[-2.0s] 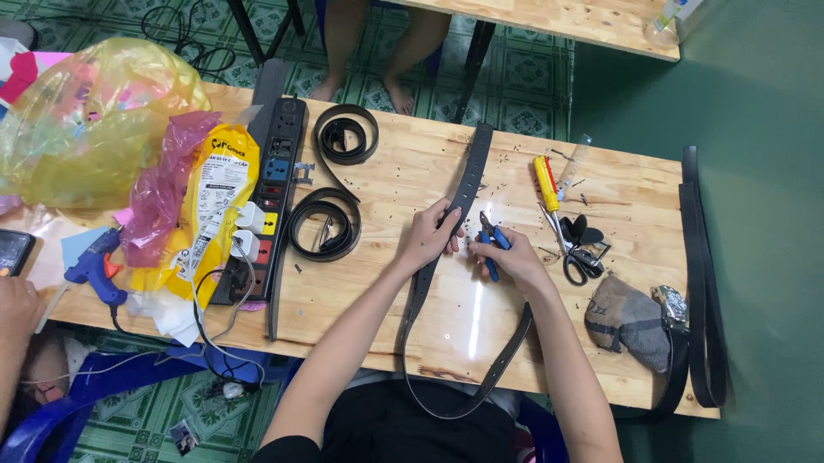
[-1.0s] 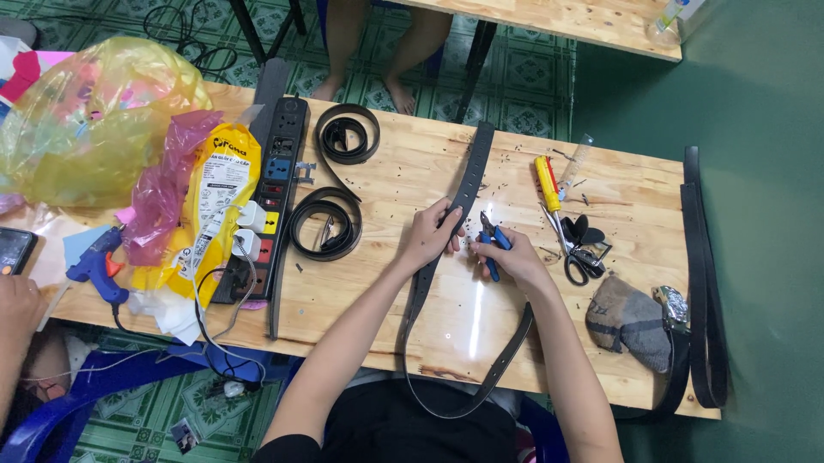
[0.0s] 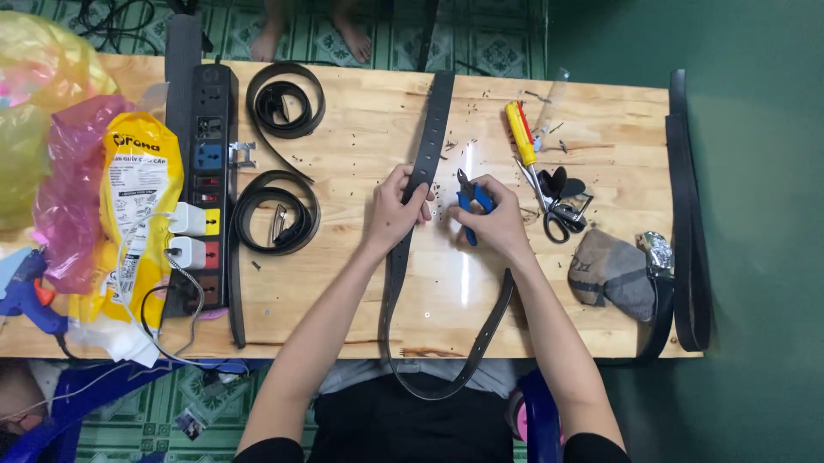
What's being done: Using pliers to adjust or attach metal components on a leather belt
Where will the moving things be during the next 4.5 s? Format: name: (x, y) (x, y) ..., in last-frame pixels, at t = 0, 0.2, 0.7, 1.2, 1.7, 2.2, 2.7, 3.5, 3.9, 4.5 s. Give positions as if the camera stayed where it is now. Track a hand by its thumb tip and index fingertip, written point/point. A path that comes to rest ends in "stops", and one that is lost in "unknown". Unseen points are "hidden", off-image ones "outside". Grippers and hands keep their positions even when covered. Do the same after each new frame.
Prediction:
right hand: (450, 213)/(460, 192) (451, 209)/(459, 187) (453, 199)/(457, 161) (443, 197)/(452, 163) (446, 199)/(453, 170) (448, 195)/(458, 165) (444, 198)/(451, 170) (448, 197)/(457, 168) stops

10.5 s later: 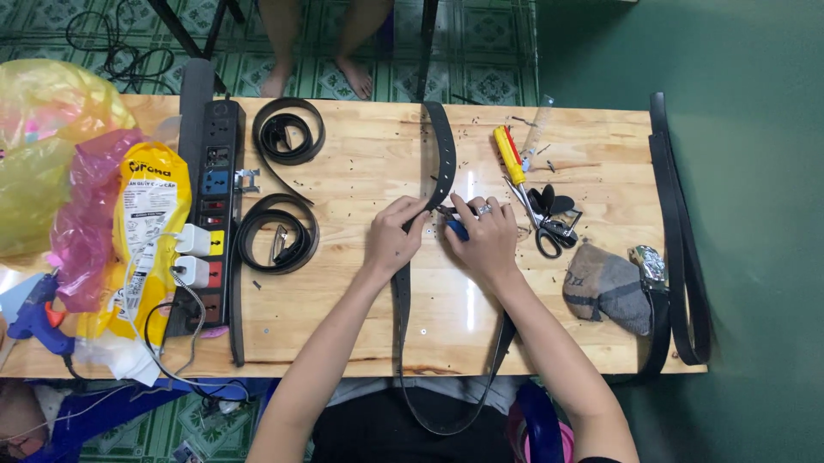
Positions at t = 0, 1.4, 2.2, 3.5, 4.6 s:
left hand: (425, 213)/(434, 200) (436, 214)/(414, 193) (420, 208)/(405, 191) (426, 210)/(422, 210) (425, 209)/(417, 201)

